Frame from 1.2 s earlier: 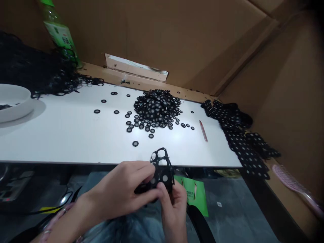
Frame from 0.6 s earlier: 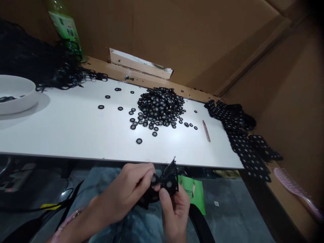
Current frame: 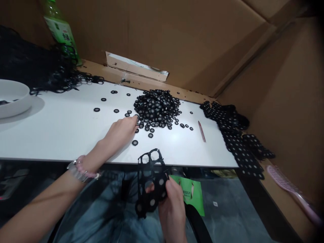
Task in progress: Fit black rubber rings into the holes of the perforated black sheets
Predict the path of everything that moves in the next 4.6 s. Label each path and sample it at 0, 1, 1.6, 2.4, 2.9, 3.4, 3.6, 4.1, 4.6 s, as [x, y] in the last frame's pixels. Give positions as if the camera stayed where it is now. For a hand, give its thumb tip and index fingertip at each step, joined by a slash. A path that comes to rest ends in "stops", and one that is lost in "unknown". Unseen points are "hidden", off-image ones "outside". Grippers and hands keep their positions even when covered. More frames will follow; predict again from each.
black perforated rubber sheet, partly emptied: [151, 184] [157, 192] [150, 184] [141, 196] [144, 188] [152, 149] [150, 140] [135, 140] [141, 135]
left hand: [137, 125]/[135, 128] [156, 180]/[153, 177] [150, 173]/[151, 173] [135, 157]/[134, 168] [150, 115]/[147, 119] [160, 136]/[156, 135] [156, 129]/[154, 133] [136, 113]/[136, 124] [139, 106]/[143, 104]
right hand: [168, 181]/[154, 185] [169, 184]/[162, 177] [152, 188]/[157, 177] [145, 197]/[148, 190] [146, 188]/[151, 174] [151, 146]/[151, 144] [156, 137]/[151, 133] [150, 136]/[145, 143] [160, 128]/[154, 136]

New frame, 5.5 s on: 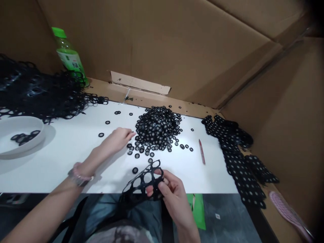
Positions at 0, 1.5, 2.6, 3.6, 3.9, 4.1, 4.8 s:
black perforated rubber sheet, partly emptied: [144, 184] [152, 180] [151, 179] [155, 190] [152, 181] [155, 177] [176, 195]
left hand: [134, 132]/[127, 140] [155, 181]/[160, 176] [156, 174]/[162, 172] [165, 181]/[157, 182] [143, 140]/[141, 147] [136, 135]/[137, 135] [182, 184]/[172, 182]
right hand: [159, 179]/[154, 171] [161, 171]/[167, 152] [158, 174]/[173, 152] [164, 166]/[166, 154] [168, 173]/[171, 154] [179, 167]/[181, 152] [179, 169]/[183, 161]

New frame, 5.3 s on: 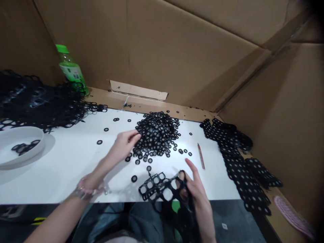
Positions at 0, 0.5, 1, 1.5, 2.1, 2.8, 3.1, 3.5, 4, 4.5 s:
black perforated rubber sheet, partly emptied: [167, 194] [164, 198] [160, 203] [162, 203] [152, 184] [167, 191] [165, 191] [159, 184] [165, 187] [165, 172]
left hand: [144, 139]/[138, 147] [149, 147]/[146, 151] [168, 180]/[170, 180] [168, 185]/[170, 190] [145, 140]/[146, 141] [173, 185]/[170, 180] [167, 172]/[173, 171] [138, 133]/[137, 136] [170, 173]/[160, 179] [146, 141]/[143, 148]
right hand: [185, 179]/[182, 160] [185, 182]/[190, 161] [175, 186]/[184, 159] [174, 181]/[186, 162] [174, 176]/[181, 158] [174, 171]/[178, 158] [173, 173]/[175, 157] [176, 177]/[180, 161] [165, 175]/[171, 160] [192, 159]/[188, 146]

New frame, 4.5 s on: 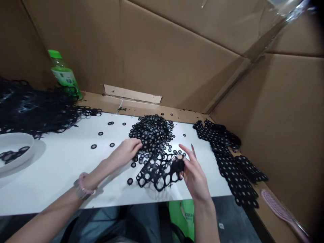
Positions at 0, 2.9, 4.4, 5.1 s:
black rubber sheet full of rings: [250, 169] [299, 144] [163, 180] [150, 183]
pink pen-shaped tool: [194, 155] outside [182, 149] [175, 177]
left hand: [141, 143]/[139, 150] [131, 195]/[144, 178] [135, 167]/[137, 164] [115, 165]/[121, 162]
right hand: [185, 158]/[181, 146] outside [176, 163]/[181, 154] [174, 182]/[173, 185]

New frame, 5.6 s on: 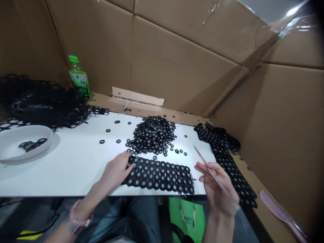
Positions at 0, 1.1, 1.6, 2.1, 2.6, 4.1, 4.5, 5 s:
black rubber sheet full of rings: [158, 175] [152, 180] [152, 179] [154, 178] [155, 177] [153, 180] stops
pink pen-shaped tool: [209, 169] [147, 160] [145, 163] [155, 160] [151, 163] [147, 170] [141, 176] [150, 171]
left hand: [133, 161]/[131, 159] [124, 164]/[121, 171] [123, 164]/[121, 171] [129, 165]/[124, 171] [124, 170]/[115, 178] [119, 179]/[117, 168] [121, 178]/[113, 170] [115, 199]/[115, 192]
right hand: [211, 174]/[205, 169] [136, 158]/[142, 163] [134, 159]/[140, 165] [138, 155]/[144, 160] [132, 164]/[138, 167] [129, 174]/[135, 176] [126, 175]/[131, 181] [132, 171]/[140, 175]

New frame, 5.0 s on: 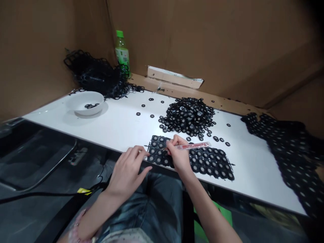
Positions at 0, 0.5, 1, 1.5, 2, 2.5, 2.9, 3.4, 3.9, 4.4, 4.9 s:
pink pen-shaped tool: [187, 146] [189, 148] [183, 150] [175, 156] [190, 133] [189, 133] [188, 133] [193, 133] [189, 137] [189, 137] [192, 142]
left hand: [149, 163]/[149, 157] [152, 152]/[148, 161] [152, 154]/[146, 160] [151, 154]/[146, 161] [160, 138]/[157, 137] [164, 137]/[161, 140] [163, 137]/[162, 141] [164, 141]/[162, 141] [162, 142]/[163, 139] [164, 141]/[164, 137] [161, 151]/[162, 137]
right hand: [166, 142]/[175, 148] [164, 141]/[173, 149] [161, 149]/[169, 154] [158, 152]/[165, 158] [174, 126]/[181, 133] [172, 134]/[177, 136] [171, 133]/[176, 137] [174, 131]/[179, 136] [170, 138]/[175, 142] [170, 138]/[176, 143] [172, 139]/[179, 145]

